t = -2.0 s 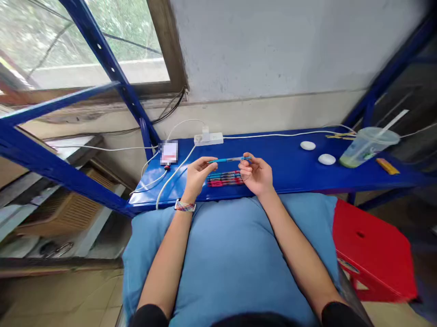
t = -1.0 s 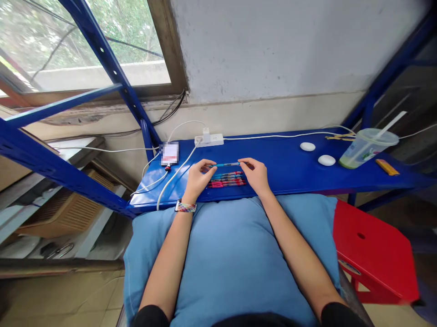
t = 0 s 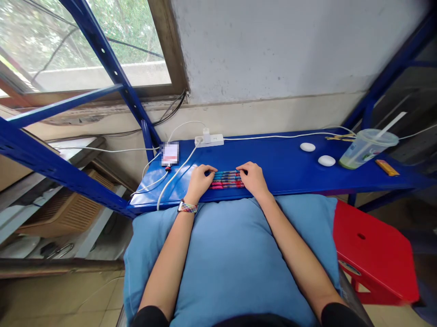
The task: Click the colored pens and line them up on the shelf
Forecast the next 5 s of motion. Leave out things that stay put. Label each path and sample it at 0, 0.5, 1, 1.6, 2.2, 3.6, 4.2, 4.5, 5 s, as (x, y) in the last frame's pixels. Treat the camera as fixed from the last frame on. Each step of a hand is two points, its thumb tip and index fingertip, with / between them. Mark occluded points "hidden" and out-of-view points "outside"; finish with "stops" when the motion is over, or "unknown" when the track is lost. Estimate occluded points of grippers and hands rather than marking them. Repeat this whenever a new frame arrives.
pink pen: (227, 186) (227, 186) (227, 186) (224, 190) (226, 168) (225, 166) stops
left hand: (212, 174)/(218, 173) (212, 164)/(217, 163) (210, 167)/(214, 166) (212, 167)/(215, 166) (218, 164)/(218, 169) (211, 159)/(211, 176) (212, 165)/(213, 177) (203, 158)/(202, 179) (204, 161)/(207, 177)
right hand: (241, 170)/(234, 171) (238, 166)/(232, 161) (226, 183)/(226, 188) (227, 191)/(226, 191) (234, 165)/(234, 168) (240, 159)/(240, 161) (238, 161)/(239, 162) (245, 158)/(244, 159) (251, 155)/(251, 161)

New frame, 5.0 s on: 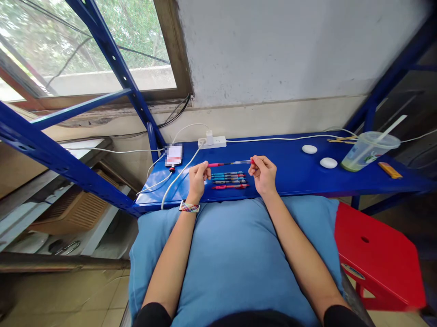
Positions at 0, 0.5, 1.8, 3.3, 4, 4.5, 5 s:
left hand: (207, 161)/(210, 177) (207, 160)/(210, 178) (220, 165)/(222, 165) (222, 165)/(217, 163) stops
right hand: (253, 156)/(253, 162) (254, 155)/(254, 162) (242, 161)/(243, 165) (247, 158)/(242, 157) (250, 156)/(243, 156) stops

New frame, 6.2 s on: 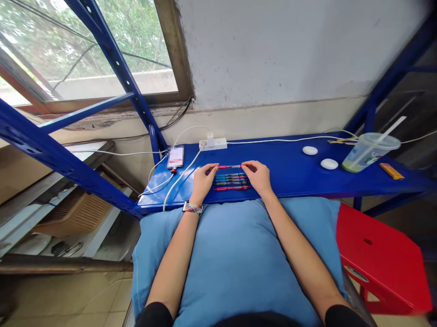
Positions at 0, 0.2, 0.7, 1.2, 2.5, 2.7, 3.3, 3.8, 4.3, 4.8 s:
red pen: (231, 188) (231, 188) (231, 188) (231, 188) (229, 190) (229, 189) (231, 169) (229, 169) (231, 170) (231, 166)
left hand: (217, 167)/(220, 165) (217, 170)/(220, 167) (216, 171)/(219, 168) (216, 166)/(222, 165) (215, 168)/(220, 171) (216, 169)/(220, 171) (222, 168)/(224, 169) (218, 167)/(222, 167) (225, 170)/(228, 170) (222, 166)/(222, 170)
right hand: (243, 166)/(241, 166) (243, 170)/(239, 169) (243, 170)/(238, 170) (239, 168)/(233, 164) (230, 194)/(229, 191) (230, 191)/(230, 191) (241, 164)/(239, 165) (238, 167)/(239, 167) (238, 166)/(239, 167) (242, 164)/(241, 164)

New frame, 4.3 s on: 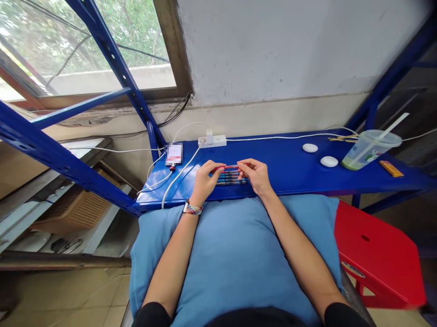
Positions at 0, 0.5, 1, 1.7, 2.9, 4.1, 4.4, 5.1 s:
left hand: (224, 168)/(227, 167) (221, 164)/(221, 168) (217, 161)/(220, 165) (211, 159)/(212, 165) (211, 162)/(211, 159) (220, 167)/(217, 157) (221, 169)/(217, 155) (220, 164)/(221, 170)
right hand: (237, 164)/(238, 164) (241, 162)/(240, 161) (240, 163)/(240, 161) (249, 160)/(249, 160) (254, 158)/(254, 158) (242, 163)/(242, 162) stops

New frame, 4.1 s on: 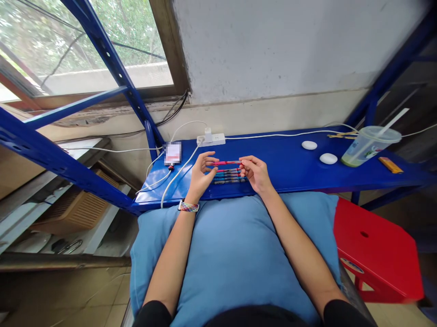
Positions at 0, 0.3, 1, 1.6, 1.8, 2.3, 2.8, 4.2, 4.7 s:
left hand: (219, 165)/(215, 156) (220, 167)/(216, 154) (219, 162)/(220, 169) (219, 161)/(218, 160) (220, 163)/(219, 161) (220, 164)/(219, 161) (220, 163)/(219, 161) (215, 168)/(218, 166) (214, 163)/(216, 159)
right hand: (241, 161)/(240, 161) (240, 161)/(240, 160) (240, 161)/(240, 160) (249, 155)/(242, 154) (248, 156)/(244, 155) (252, 155)/(244, 153) (248, 158)/(247, 154) (242, 165)/(237, 165) (243, 162)/(238, 159)

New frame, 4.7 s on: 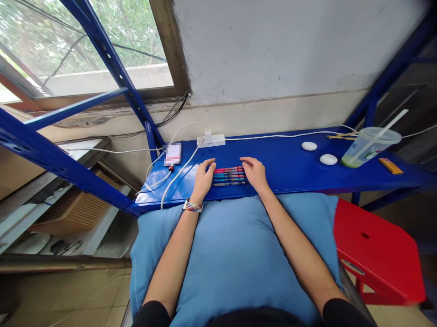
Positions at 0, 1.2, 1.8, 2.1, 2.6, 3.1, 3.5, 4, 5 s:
gray-black pen: (229, 184) (226, 187) (227, 164) (224, 166) (224, 167) (227, 166) (227, 165) (225, 164) (230, 165)
left hand: (214, 164)/(216, 160) (213, 161)/(216, 164) (215, 162)/(218, 163) (210, 162)/(213, 162) (210, 160)/(212, 162) (219, 163)/(219, 166) (218, 164)/(218, 169) (220, 164)/(217, 162) (219, 162)/(217, 166)
right hand: (243, 163)/(238, 160) (226, 190)/(228, 189) (238, 162)/(236, 162) (236, 164)/(236, 162) (236, 166)/(235, 166) (238, 163)/(237, 162) (236, 165)/(235, 165) (237, 163)/(236, 163) (241, 161)/(240, 160)

